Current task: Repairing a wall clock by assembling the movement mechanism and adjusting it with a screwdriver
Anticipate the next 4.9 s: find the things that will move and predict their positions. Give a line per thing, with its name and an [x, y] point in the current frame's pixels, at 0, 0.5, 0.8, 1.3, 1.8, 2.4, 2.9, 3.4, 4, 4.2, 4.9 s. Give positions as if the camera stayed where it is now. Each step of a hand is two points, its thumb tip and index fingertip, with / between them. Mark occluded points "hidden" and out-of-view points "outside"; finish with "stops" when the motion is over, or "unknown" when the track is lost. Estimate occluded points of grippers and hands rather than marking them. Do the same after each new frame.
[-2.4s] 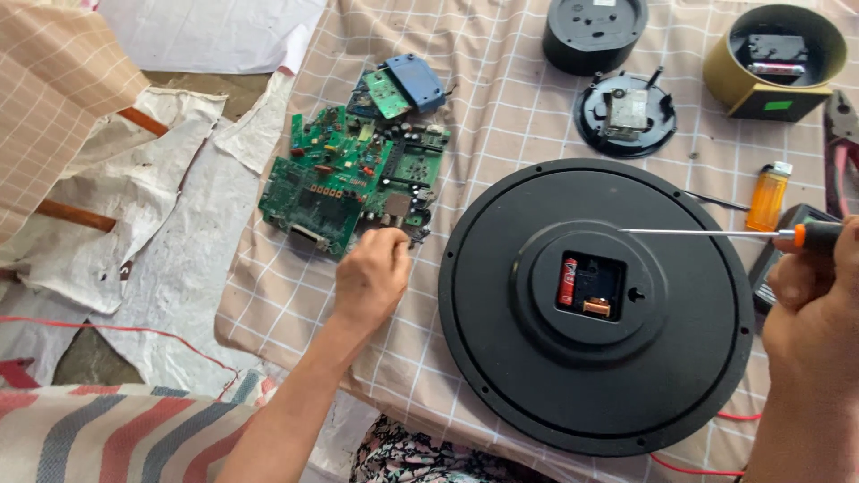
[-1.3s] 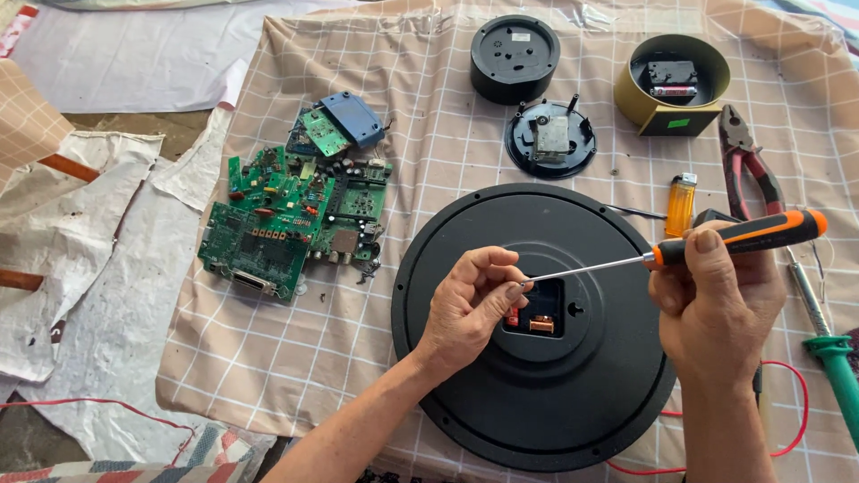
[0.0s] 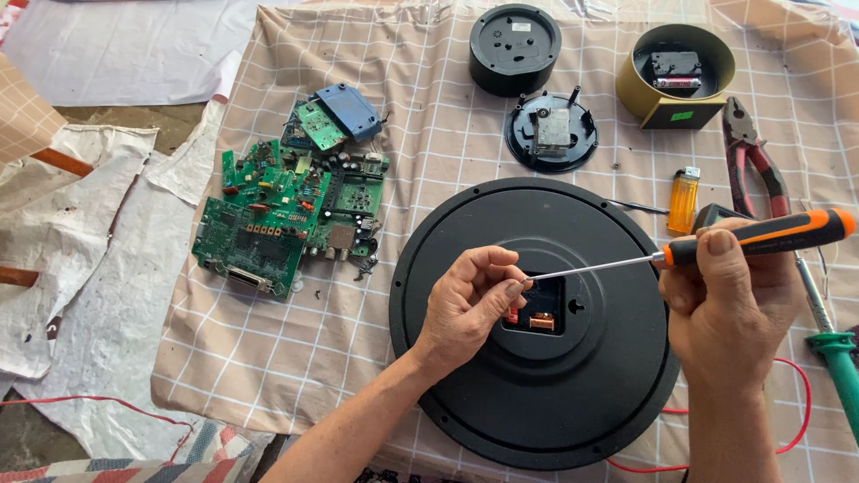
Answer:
orange and black screwdriver: [680, 252] [679, 253] [679, 251] [684, 250] [708, 236] [703, 217] [659, 234] [650, 241] [644, 244] stops
tiny metal screw: [526, 279] [526, 279] [526, 278] [529, 277] [544, 248] [549, 238] [526, 273] [522, 285] stops
left hand: [514, 292]/[515, 259] [515, 293]/[517, 262] [516, 294]/[515, 259] [516, 292]/[515, 258] [505, 284]/[506, 258] [465, 223]/[466, 209] [490, 260]/[491, 250] [491, 278]/[504, 269] [494, 280]/[514, 274] stops
right hand: [714, 235]/[718, 236] [714, 233]/[715, 233] [713, 234]/[717, 234] [720, 234]/[721, 235] [755, 216]/[752, 228] [746, 196]/[749, 206] [691, 211]/[689, 216] [675, 220]/[677, 215] [667, 225]/[672, 218] stops

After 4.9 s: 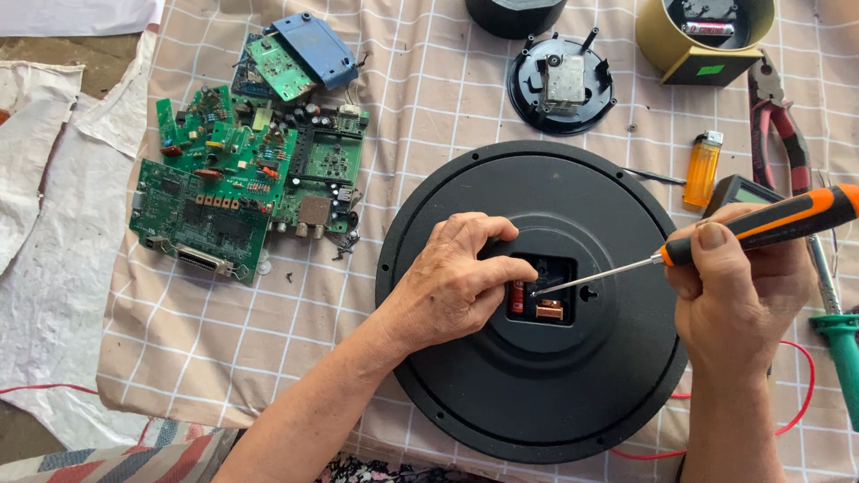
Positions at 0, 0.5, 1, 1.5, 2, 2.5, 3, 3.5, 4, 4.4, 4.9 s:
left hand: [499, 284]/[527, 276] [502, 285]/[529, 278] [502, 284]/[529, 279] [501, 285]/[527, 277] [499, 283]/[526, 275] [498, 283]/[524, 274] [503, 284]/[523, 272] [511, 288]/[523, 274] [526, 306]/[525, 282] [527, 307]/[526, 285] [509, 291]/[524, 281]

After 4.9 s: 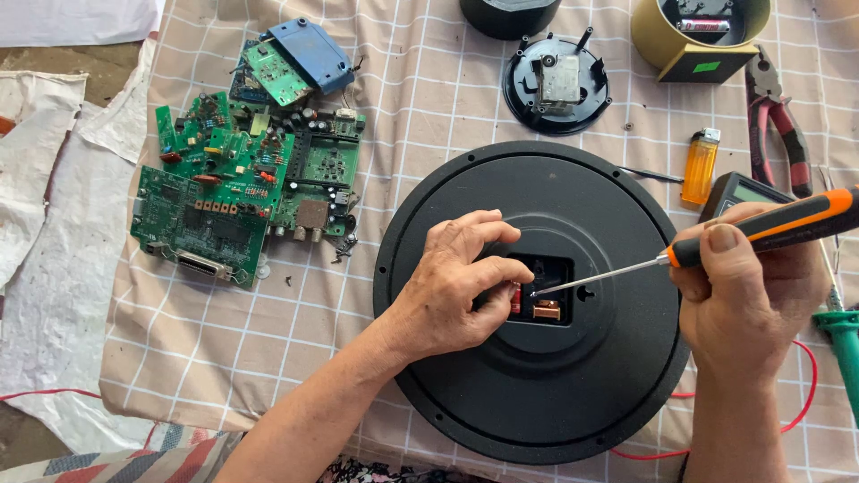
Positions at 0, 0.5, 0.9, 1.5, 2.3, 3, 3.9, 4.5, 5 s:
left hand: [508, 292]/[523, 282] [512, 292]/[522, 281] [524, 306]/[520, 288] [523, 304]/[520, 292] [521, 303]/[523, 287] [523, 305]/[526, 292] [515, 294]/[526, 278] [500, 281]/[523, 267] [502, 282]/[523, 267]

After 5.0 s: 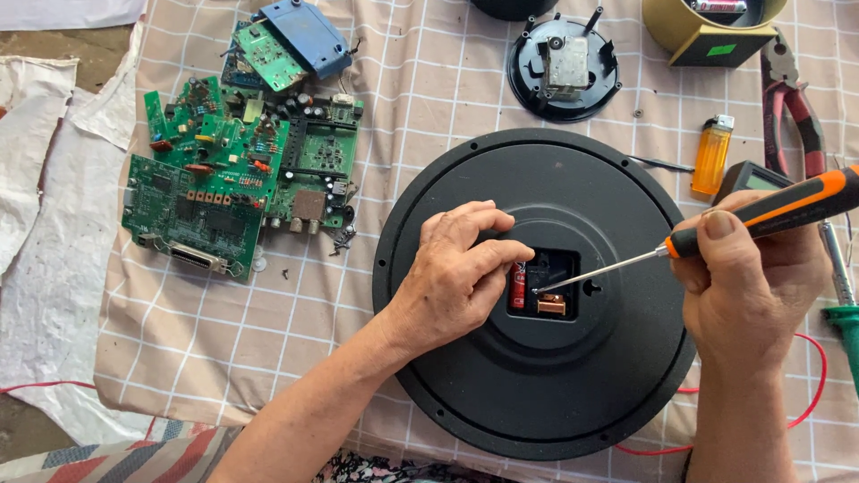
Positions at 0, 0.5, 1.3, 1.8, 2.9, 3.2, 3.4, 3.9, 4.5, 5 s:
orange and black screwdriver: [683, 243] [684, 242] [695, 243] [720, 248] [839, 208] outside [856, 419] [712, 411] [633, 319] [538, 244]
left hand: [503, 272]/[524, 256] [505, 272]/[527, 256] [528, 306]/[532, 278] [521, 299]/[515, 292] [300, 291]/[293, 284] [282, 309]/[275, 293] [326, 334]/[320, 314] [414, 292]/[405, 265] [406, 293]/[405, 276] [403, 291]/[407, 276]
right hand: [715, 219]/[727, 212] [716, 219]/[727, 211] [737, 216]/[740, 215] [770, 224]/[767, 229] outside outside outside outside/[757, 429] [629, 377]/[659, 336] [535, 298]/[556, 251]

